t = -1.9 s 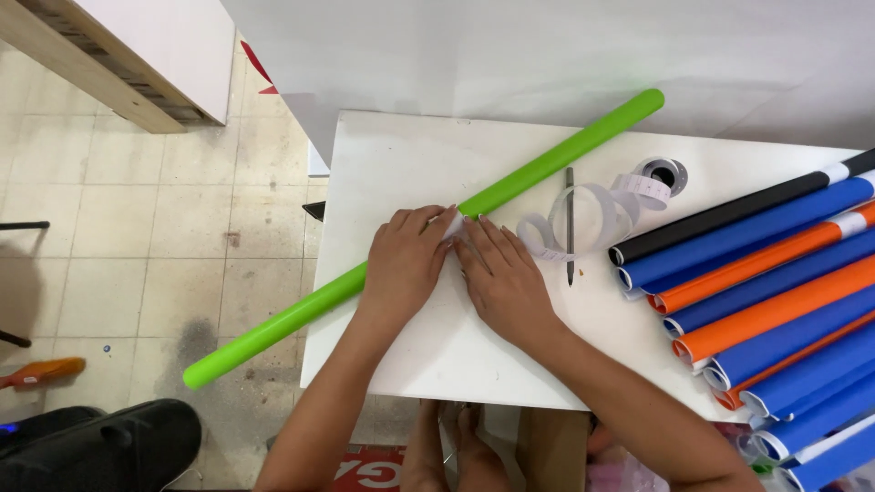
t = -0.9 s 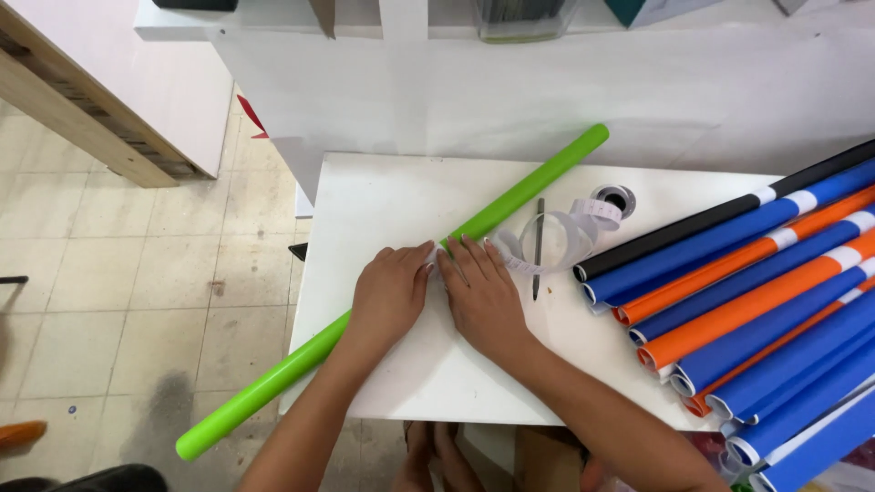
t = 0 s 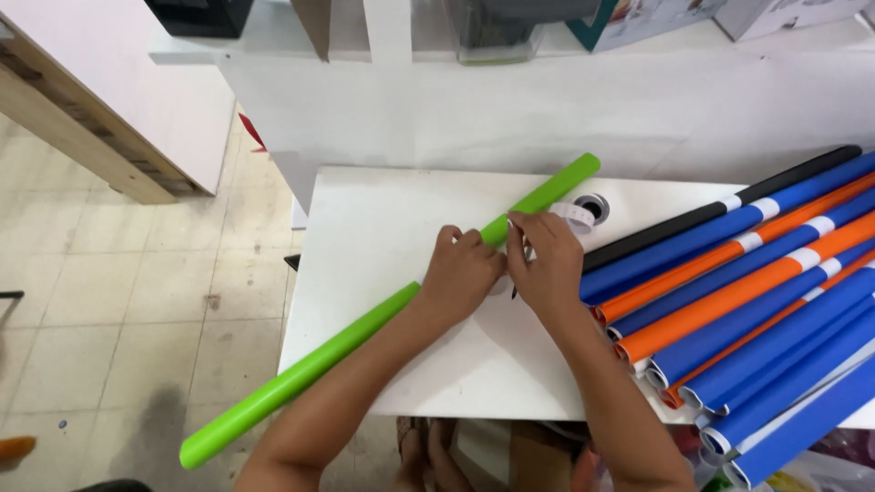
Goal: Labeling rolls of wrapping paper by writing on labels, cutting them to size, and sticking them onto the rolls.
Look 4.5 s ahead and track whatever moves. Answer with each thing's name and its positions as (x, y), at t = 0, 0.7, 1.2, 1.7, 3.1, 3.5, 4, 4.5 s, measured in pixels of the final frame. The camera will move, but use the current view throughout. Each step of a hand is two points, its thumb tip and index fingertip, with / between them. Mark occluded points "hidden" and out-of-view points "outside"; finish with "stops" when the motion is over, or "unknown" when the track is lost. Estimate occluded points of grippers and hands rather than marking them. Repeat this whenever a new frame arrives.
green wrapping paper roll: (414, 291) (414, 291) (414, 291) (414, 291) (430, 279) (441, 232) (468, 223) (483, 211)
roll of white labels with loose strip: (561, 223) (526, 224) (531, 220) (539, 212) (577, 208) stops
left hand: (497, 263)/(492, 263) (467, 222)/(469, 224) (478, 225)/(468, 213) (478, 226)/(458, 215) (444, 291)/(430, 256) (445, 236)/(445, 214) (460, 232)/(473, 202) (480, 217)/(476, 194)
right hand: (515, 219)/(509, 214) (483, 255)/(479, 232) (493, 235)/(494, 221) (489, 231)/(485, 220) (480, 239)/(498, 183) (490, 234)/(502, 184) (488, 226)/(486, 213) (494, 229)/(537, 209)

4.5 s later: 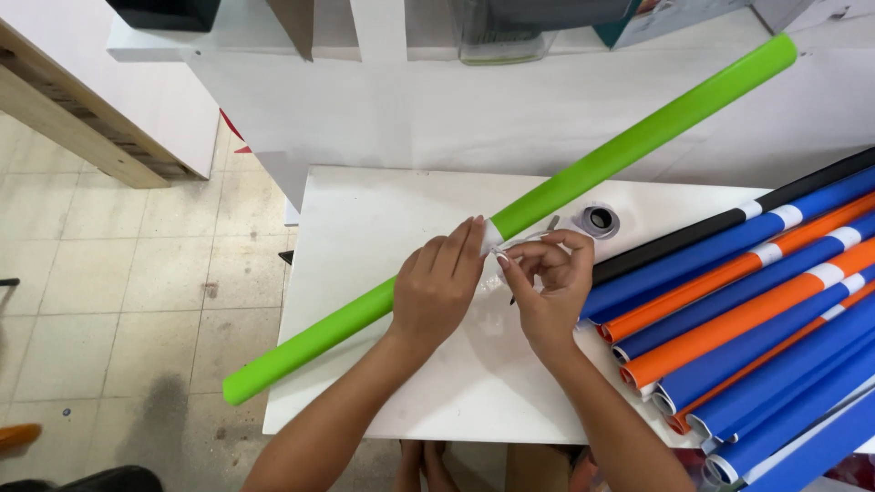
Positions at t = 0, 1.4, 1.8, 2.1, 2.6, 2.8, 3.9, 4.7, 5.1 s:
green wrapping paper roll: (488, 235) (501, 238) (503, 241) (510, 241) (508, 242) (508, 241) (521, 251) (608, 314) outside
left hand: (485, 245)/(481, 222) (490, 253)/(501, 255) (494, 254)/(503, 246) (497, 264)/(502, 243) (502, 263)/(507, 236) (503, 264)/(503, 246) (515, 276)/(516, 258) (607, 339)/(620, 315) (862, 464)/outside
right hand: (500, 256)/(548, 236) (506, 254)/(562, 242) (506, 254)/(555, 237) (502, 256)/(519, 238) (500, 259)/(512, 238) (506, 257)/(514, 236) (521, 263)/(522, 236) (630, 316)/(593, 295) outside/(843, 370)

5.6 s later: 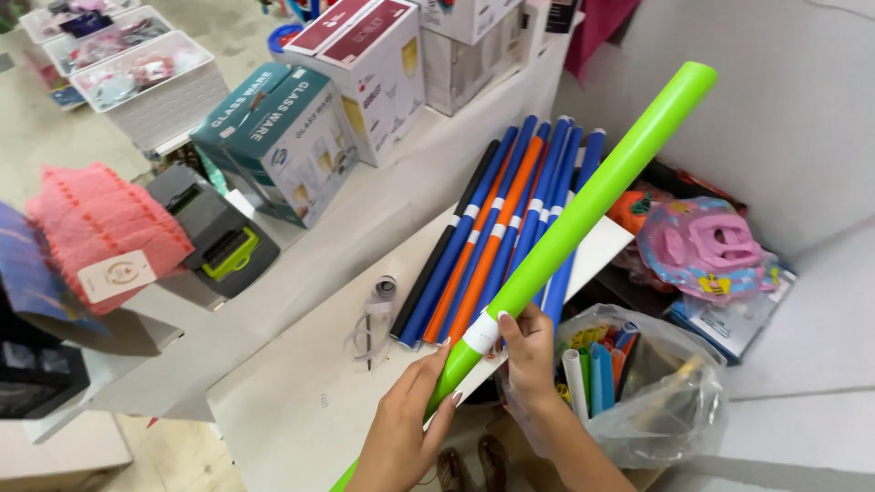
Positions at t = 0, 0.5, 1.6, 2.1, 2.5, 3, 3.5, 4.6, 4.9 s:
green wrapping paper roll: (483, 332) (521, 296) (516, 235) (515, 230) (515, 228) (510, 220) stops
left hand: (456, 397)/(449, 346) (473, 370)/(473, 326) (515, 245)/(506, 228) (516, 239)/(509, 219) (513, 235)/(512, 211) (531, 248)/(533, 225) (562, 292)/(569, 271) (635, 357)/(635, 341) (628, 354)/(634, 334)
right hand: (503, 314)/(500, 315) (512, 301)/(508, 290) (518, 215)/(530, 204) (513, 213)/(522, 195) (514, 219)/(514, 205) (536, 236)/(538, 219) (574, 311)/(594, 291) (663, 369)/(678, 357) (642, 363)/(653, 349)

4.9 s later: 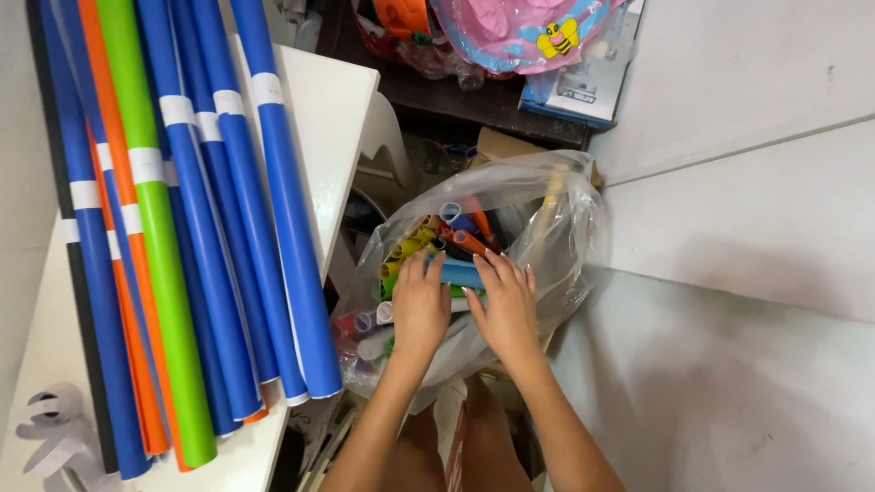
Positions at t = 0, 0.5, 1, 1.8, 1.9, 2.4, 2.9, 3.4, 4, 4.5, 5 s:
orange wrapping paper roll: (472, 245) (470, 238) (467, 235) (462, 383) (477, 407) (410, 452) outside outside outside outside outside
left hand: (445, 287)/(440, 254) (464, 260)/(465, 240) (462, 257)/(468, 241) (488, 360)/(494, 358) (487, 382)/(494, 382) outside unknown
right hand: (468, 289)/(475, 257) (482, 261)/(477, 241) (476, 252)/(474, 240) (470, 447)/(483, 401) (470, 474)/(484, 427) outside outside outside unknown

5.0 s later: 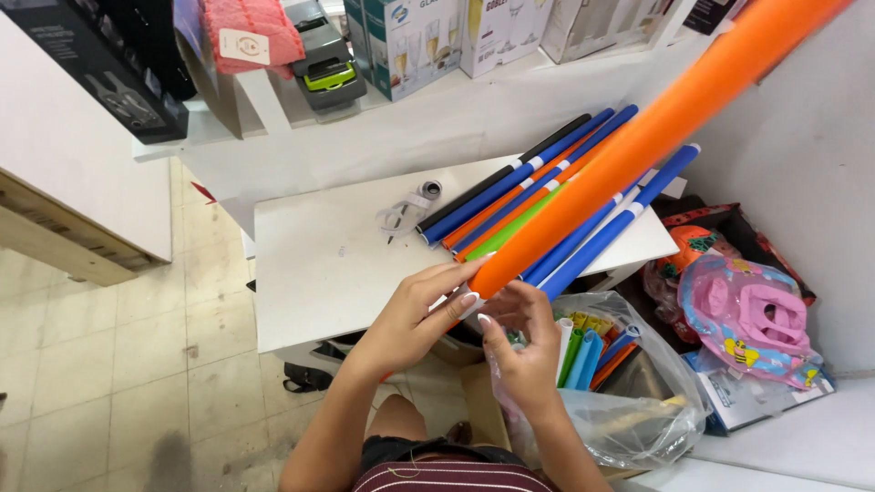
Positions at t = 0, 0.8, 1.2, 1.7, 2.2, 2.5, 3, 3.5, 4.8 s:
orange wrapping paper roll: (513, 260) (404, 250) (378, 248) (368, 247) (368, 250) (363, 245) stops
left hand: (476, 297)/(492, 255) (339, 251)/(349, 238) (314, 244)/(328, 230) (330, 243)/(334, 232) (339, 251)/(337, 237) (341, 244)/(340, 231) (389, 216)/(392, 204) (405, 201)/(409, 198) (411, 180)/(413, 190)
right hand: (481, 315)/(499, 288) (364, 262)/(381, 241) (342, 250)/(357, 238) (342, 245)/(354, 238) (349, 242)/(359, 236) (361, 237)/(365, 231) (405, 220)/(408, 217) (416, 207)/(416, 204) (416, 195)/(417, 185)

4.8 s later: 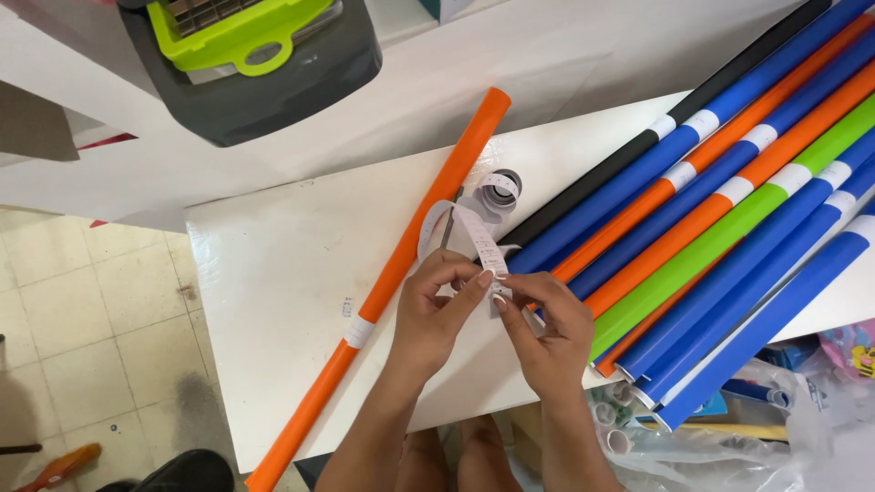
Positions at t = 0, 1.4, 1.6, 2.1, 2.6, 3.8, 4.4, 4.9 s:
orange wrapping paper roll: (379, 297) (379, 297) (379, 297) (379, 297) (378, 296) (432, 370) outside hidden
left hand: (489, 272)/(489, 286) (485, 283)/(486, 295) (488, 284)/(486, 276) (374, 290)/(379, 279) (325, 317)/(323, 291) outside/(356, 438) unknown
right hand: (496, 300)/(501, 280) (494, 296)/(495, 305) (495, 290)/(499, 294) (420, 287)/(428, 263) (356, 316)/(388, 266) (390, 451)/(498, 421) unknown

